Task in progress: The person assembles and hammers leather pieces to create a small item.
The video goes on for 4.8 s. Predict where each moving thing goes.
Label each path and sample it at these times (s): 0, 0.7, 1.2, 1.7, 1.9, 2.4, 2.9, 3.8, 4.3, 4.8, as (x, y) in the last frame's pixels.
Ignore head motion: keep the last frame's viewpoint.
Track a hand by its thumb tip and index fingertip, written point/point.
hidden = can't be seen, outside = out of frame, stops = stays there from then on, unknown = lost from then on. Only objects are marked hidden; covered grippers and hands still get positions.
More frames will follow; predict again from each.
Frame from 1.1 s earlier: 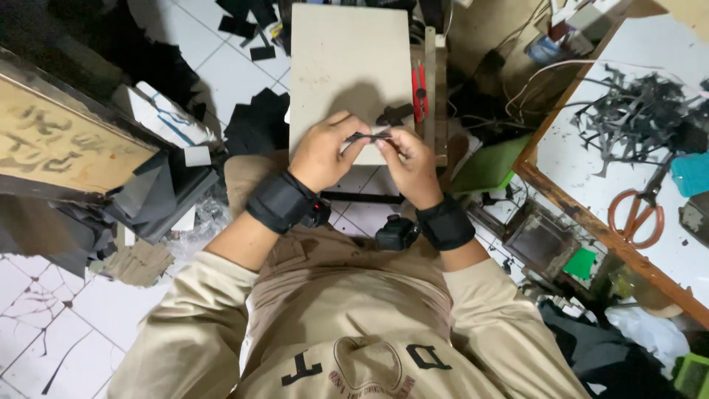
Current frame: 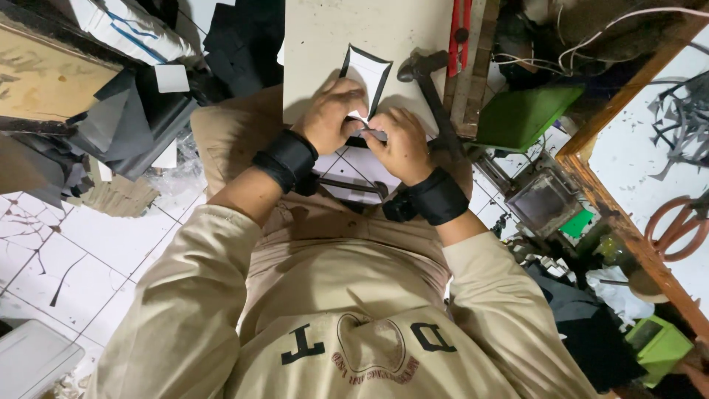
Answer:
left hand: (359, 126)/(361, 116) (364, 119)/(368, 114) (360, 120)/(366, 110) (361, 122)/(370, 114) (360, 123)/(369, 115) (360, 124)/(368, 116) (355, 121)/(362, 100) (352, 124)/(357, 107) (355, 122)/(359, 96) (353, 124)/(359, 97)
right hand: (365, 134)/(374, 128) (372, 128)/(375, 123) (376, 120)/(380, 117) (376, 122)/(379, 118) (377, 123)/(380, 121) (376, 117)/(380, 118) (370, 124)/(373, 113) (366, 124)/(369, 121) (363, 125)/(368, 119) (368, 130)/(369, 126)

